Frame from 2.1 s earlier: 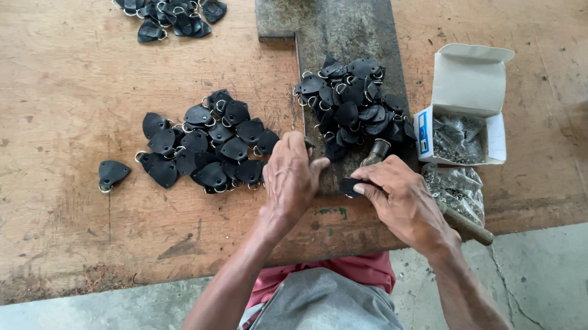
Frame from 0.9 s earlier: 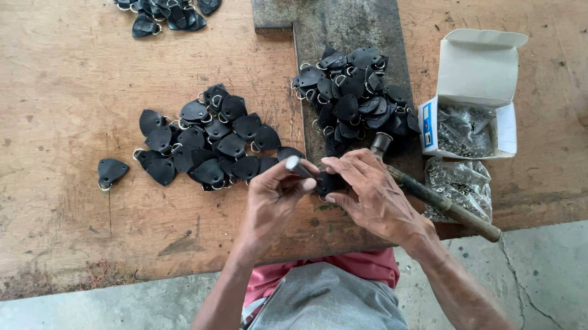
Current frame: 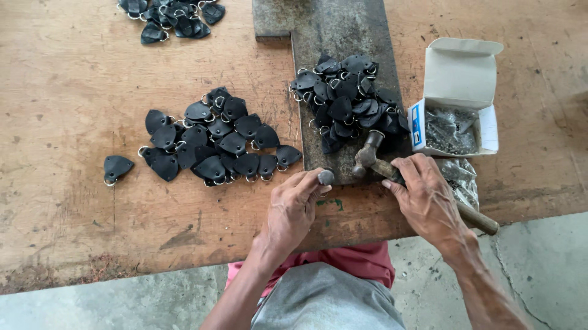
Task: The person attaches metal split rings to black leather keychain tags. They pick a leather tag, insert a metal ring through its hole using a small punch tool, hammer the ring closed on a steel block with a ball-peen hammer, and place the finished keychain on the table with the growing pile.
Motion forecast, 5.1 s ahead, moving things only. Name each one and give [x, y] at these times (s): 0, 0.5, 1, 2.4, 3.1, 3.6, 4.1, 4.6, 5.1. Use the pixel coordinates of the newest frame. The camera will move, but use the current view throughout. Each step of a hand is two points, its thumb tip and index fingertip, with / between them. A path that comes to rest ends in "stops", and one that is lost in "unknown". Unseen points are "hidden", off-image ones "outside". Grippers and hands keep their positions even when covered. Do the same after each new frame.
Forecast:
ball-peen hammer: [415, 183] [417, 180] [390, 185] [386, 204] [400, 199] stops
steel punch tool: [325, 179] [339, 168] [337, 169] [260, 170] [306, 159] [301, 154] [295, 148] [269, 169] [292, 218]
black leather tag with ring: hidden hidden hidden hidden hidden hidden [315, 158] [312, 186] [354, 238]
left hand: [321, 188]/[325, 170] [333, 176]/[334, 160] [334, 177]/[339, 164] [280, 179]/[262, 163] [311, 163]/[305, 157] [323, 160]/[325, 160] [312, 156]/[300, 147] [300, 186]/[292, 178] [333, 228]/[305, 221]
right hand: [384, 185]/[393, 163] [417, 195]/[413, 192] [389, 206]/[384, 185] [366, 210]/[363, 179] [398, 206]/[401, 185] [425, 210]/[426, 202] [421, 208]/[422, 203] [433, 210]/[437, 205] [370, 232]/[361, 221]

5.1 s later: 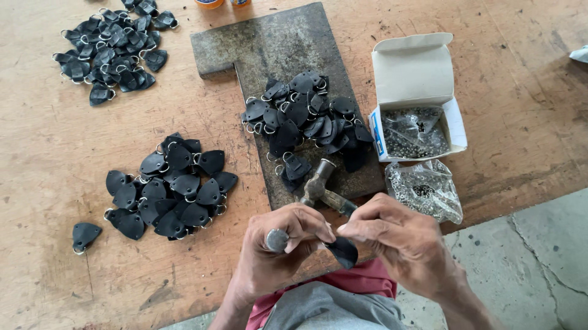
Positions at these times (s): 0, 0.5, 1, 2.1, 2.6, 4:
steel punch tool: [277, 241] [280, 230] [296, 213] [281, 201] [286, 201] [256, 213]
black leather tag with ring: [343, 250] [338, 235] [346, 214] [330, 192] [332, 187] [310, 192]
left hand: [321, 243]/[289, 243] [326, 228]/[295, 235] [333, 219]/[316, 220] [321, 206]/[293, 208] [329, 207]/[301, 210] [275, 220]/[269, 211]
right hand: [359, 240]/[347, 231] [345, 249]/[339, 219] [415, 158]/[414, 151] [373, 185]/[367, 186] [342, 201]/[337, 197] [315, 208]/[309, 170]

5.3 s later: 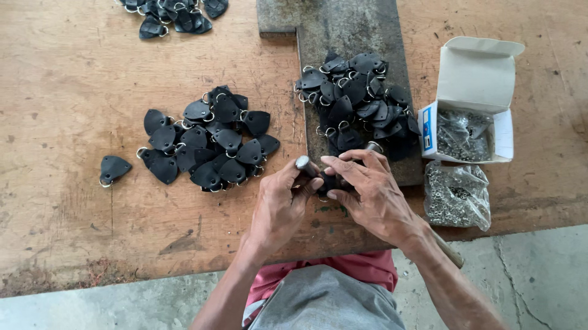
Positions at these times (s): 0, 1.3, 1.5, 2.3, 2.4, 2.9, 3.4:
ball-peen hammer: [402, 209] [419, 183] [415, 179] [402, 177] [400, 189] [395, 207] [390, 208]
steel punch tool: [311, 170] [336, 161] [338, 155] [301, 147] [296, 158] [313, 244] [232, 156]
black leather tag with ring: [329, 183] hidden hidden [327, 164] [327, 164] [328, 202] [246, 154]
left hand: [320, 180]/[314, 176] [333, 170]/[335, 155] [337, 163]/[336, 148] [312, 158]/[311, 152] [308, 161]/[303, 155] [327, 234]/[311, 230] [247, 169]/[231, 151]
right hand: [329, 197]/[324, 154] [408, 196]/[404, 186] [412, 196]/[404, 183] [398, 191]/[397, 156] [392, 198]/[392, 162] [370, 207]/[370, 177] [374, 213]/[377, 187]

